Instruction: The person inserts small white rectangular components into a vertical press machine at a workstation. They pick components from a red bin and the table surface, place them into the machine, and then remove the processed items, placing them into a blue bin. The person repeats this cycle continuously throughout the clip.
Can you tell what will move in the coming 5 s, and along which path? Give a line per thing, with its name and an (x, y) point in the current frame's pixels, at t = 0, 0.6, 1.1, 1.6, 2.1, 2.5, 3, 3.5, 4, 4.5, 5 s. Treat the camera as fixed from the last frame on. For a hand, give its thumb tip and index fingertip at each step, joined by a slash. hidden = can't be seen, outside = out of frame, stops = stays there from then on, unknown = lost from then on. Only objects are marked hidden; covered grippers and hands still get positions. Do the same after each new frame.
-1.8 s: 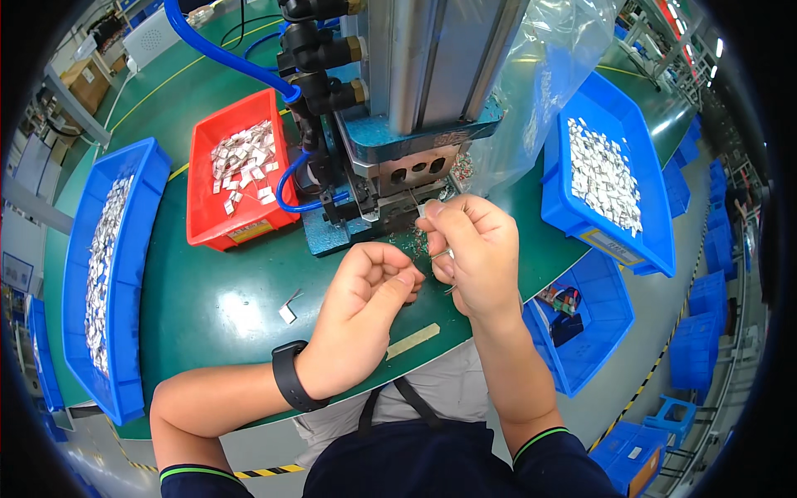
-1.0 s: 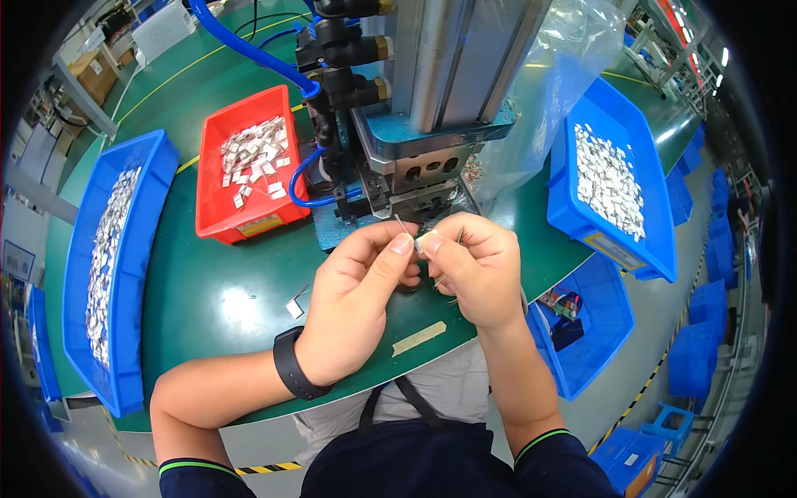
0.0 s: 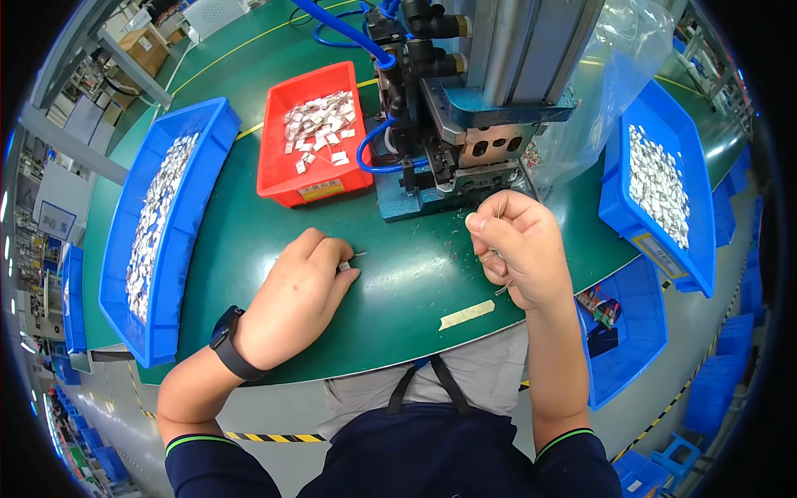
white rectangular component with wire leads: (344, 265) (346, 275) (394, 240) (458, 228) (476, 224) (495, 189) (494, 187) (458, 238) (461, 246) hidden hidden
small bunch of white components: (496, 254) (494, 235) (491, 236) (498, 246) (505, 256) (516, 228) (514, 226) (501, 242) (503, 245) hidden hidden
left hand: (348, 275)/(344, 258) (345, 287)/(345, 268) (406, 253)/(400, 245) (441, 221)/(453, 223) (437, 218)/(441, 211) (444, 243)/(439, 231) (445, 244)/(443, 235) (444, 230)/(452, 228) (445, 234)/(448, 235) (427, 268)/(439, 232) (417, 273)/(427, 246)
right hand: (474, 218)/(483, 224) (458, 232)/(468, 236) (458, 233)/(463, 239) (462, 231)/(462, 241) (486, 219)/(482, 227) (504, 186)/(502, 202) (503, 186)/(500, 199) (464, 239)/(468, 249) (471, 245)/(473, 254) (685, 191)/(688, 182) (485, 359)/(489, 346)

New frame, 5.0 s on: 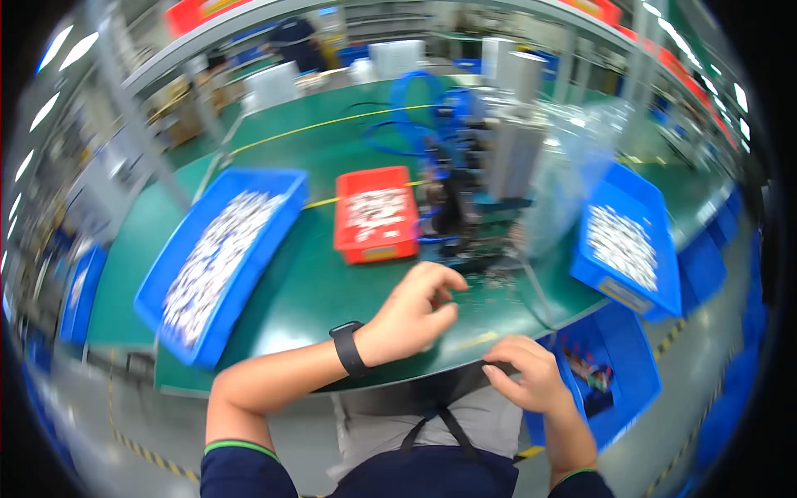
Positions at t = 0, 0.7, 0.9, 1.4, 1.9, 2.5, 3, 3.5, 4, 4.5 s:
large handful of white components: hidden hidden hidden hidden (208, 282) (209, 232) (418, 292) (421, 303) (428, 309) (430, 310)
white rectangular component with wire leads: hidden hidden hidden hidden hidden hidden (475, 322) (494, 323) (493, 321) (492, 295)
left hand: (445, 306)/(453, 287) (236, 285)/(218, 261) (244, 272)/(247, 251) (220, 324)/(224, 282) (214, 293)/(213, 281) (215, 253)/(215, 234) (404, 311)/(415, 297) (414, 345)/(409, 288) (419, 352)/(413, 290) (403, 317)/(401, 291)
right hand: (492, 370)/(495, 358) (500, 293)/(498, 289) (499, 292)/(496, 290) (498, 297)/(496, 296) (496, 298)/(492, 296) (493, 300)/(490, 297) (488, 300)/(487, 299) (499, 328)/(505, 314) (496, 325)/(502, 314) (495, 297)/(492, 293)

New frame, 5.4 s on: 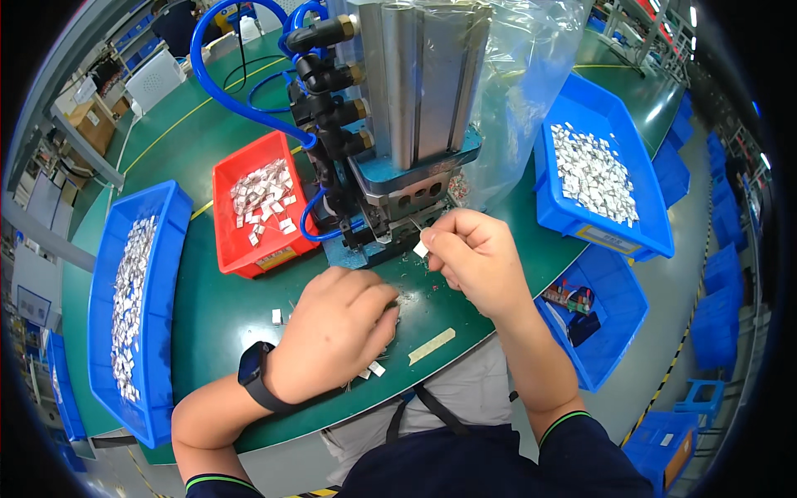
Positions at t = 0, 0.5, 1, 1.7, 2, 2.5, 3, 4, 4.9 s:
white rectangular component with wire leads: (421, 249) (417, 240) (414, 239) (421, 262) (426, 264) (425, 278) (430, 274) (440, 266) (447, 272)
white rectangular component with wire leads: hidden hidden hidden hidden hidden hidden (391, 294) (414, 244) (415, 253)
left hand: (392, 315)/(391, 296) (385, 318)/(380, 294) (369, 308)/(367, 287) (369, 302)/(366, 292) (373, 295)/(369, 287) (386, 276)/(386, 263) (382, 268)/(374, 262) (393, 309)/(391, 295) (385, 270)/(383, 272)
right hand: (427, 234)/(430, 250) (424, 228)/(428, 244) (423, 228)/(426, 244) (427, 247)/(423, 250) (433, 243)/(427, 252) (430, 258)/(424, 264) (397, 296)/(398, 295) (425, 238)/(424, 254) (424, 243)/(423, 264)

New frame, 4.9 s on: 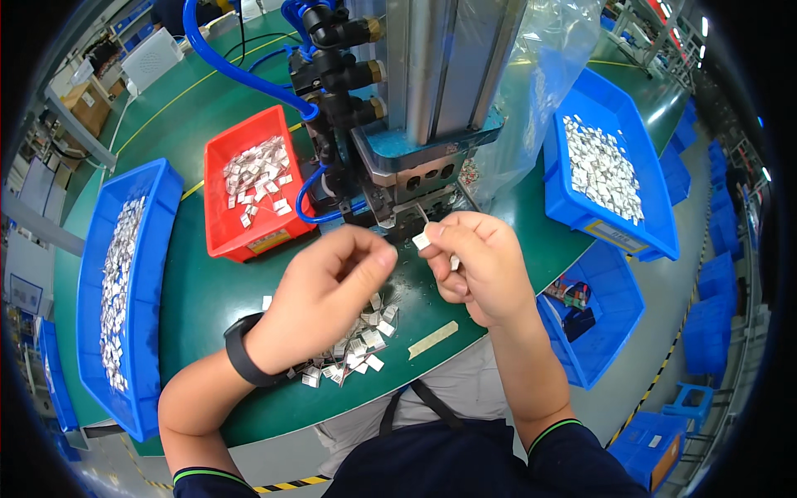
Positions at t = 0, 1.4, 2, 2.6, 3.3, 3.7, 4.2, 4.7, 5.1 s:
white rectangular component with wire leads: (455, 261) (438, 258) hidden hidden hidden hidden hidden hidden hidden
white rectangular component with wire leads: hidden (388, 296) (385, 258) (409, 264) (421, 225) (424, 232) hidden hidden hidden
white rectangular component with wire leads: hidden hidden hidden hidden hidden hidden (390, 279) (384, 290) (410, 235)
small bunch of white components: hidden hidden hidden hidden (442, 252) (441, 251) (434, 263) (426, 275) (443, 260)
left hand: (388, 257)/(385, 259) (381, 306)/(378, 294) (382, 272)/(374, 269) (372, 253)/(368, 252) (376, 324)/(365, 308) (377, 315)/(367, 311) (381, 269)/(374, 270) (378, 256)/(382, 262) (385, 313)/(381, 295)
right hand: (431, 229)/(429, 252) (427, 227)/(422, 235) (399, 256)/(398, 260) (413, 252)/(412, 266) (433, 215)/(426, 234) (432, 217)/(425, 227) (409, 246)/(405, 254) (392, 277)/(396, 282) (426, 225)/(431, 242)

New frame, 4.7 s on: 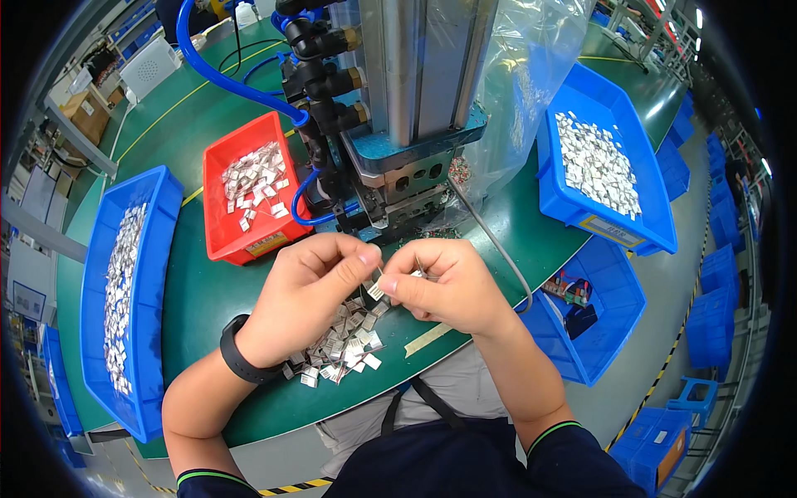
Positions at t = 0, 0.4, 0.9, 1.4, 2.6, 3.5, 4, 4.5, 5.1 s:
white rectangular component with wire leads: (377, 289) (403, 235) (405, 222) (407, 225) (412, 263) hidden hidden hidden hidden
white rectangular component with wire leads: hidden hidden hidden hidden hidden (385, 268) (412, 222) (409, 219) (412, 247)
small bunch of white components: (418, 274) (435, 259) (436, 248) (434, 245) (426, 267) (409, 284) (439, 249) (438, 246) (435, 261)
left hand: (371, 256)/(375, 262) (380, 312)/(376, 294) (372, 324)/(362, 312) (373, 325)/(362, 318) (377, 290)/(359, 269) (373, 257)/(351, 245) (377, 294)/(376, 284) (371, 295)/(369, 282) (367, 299)/(363, 285)
right hand: (386, 276)/(389, 281) (418, 224)/(423, 241) (420, 212)/(425, 233) (419, 213)/(421, 224) (414, 239)/(412, 243) (395, 255)/(395, 271) (426, 213)/(421, 235) (425, 211)/(419, 232) (417, 230)/(414, 236)

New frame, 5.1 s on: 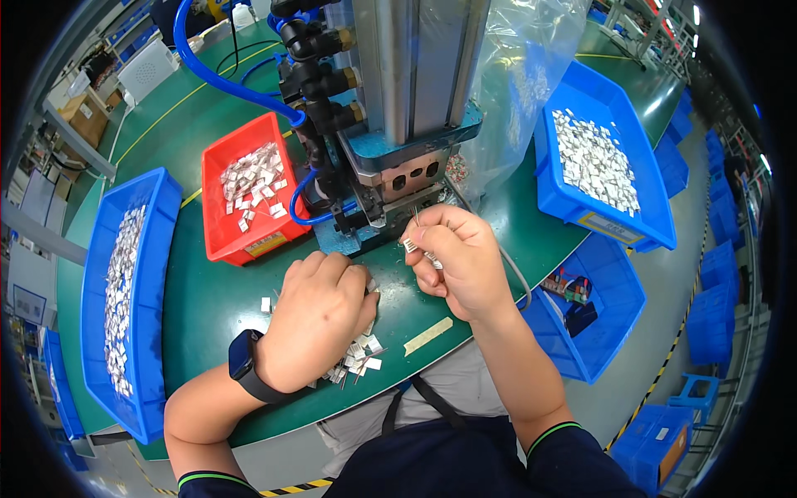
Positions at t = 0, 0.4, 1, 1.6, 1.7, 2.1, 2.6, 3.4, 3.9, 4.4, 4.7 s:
white rectangular component with wire leads: hidden hidden (375, 287) (391, 266) (397, 259) (414, 231) (413, 218) (402, 262) (397, 292) hidden hidden
small bunch of white components: (433, 259) (434, 268) (416, 274) (431, 261) (434, 259) (444, 251) (443, 245) hidden hidden hidden hidden
left hand: (366, 298)/(362, 284) (359, 289)/(355, 280) (373, 258)/(378, 256) (373, 257)/(380, 259) (383, 265)/(386, 264) (389, 272)/(392, 264) (389, 272)/(393, 266) (385, 261)/(394, 257) (385, 265)/(389, 270) (377, 267)/(374, 263) (345, 285)/(347, 275)
right hand: (415, 229)/(412, 235) (410, 233)/(409, 243) (381, 277)/(383, 280) (402, 255)/(402, 268) (409, 246)/(410, 260) (427, 214)/(427, 238) (428, 207)/(420, 226) (411, 244)/(410, 254) (398, 277)/(401, 282) (604, 150)/(607, 144) (499, 258)/(498, 232)

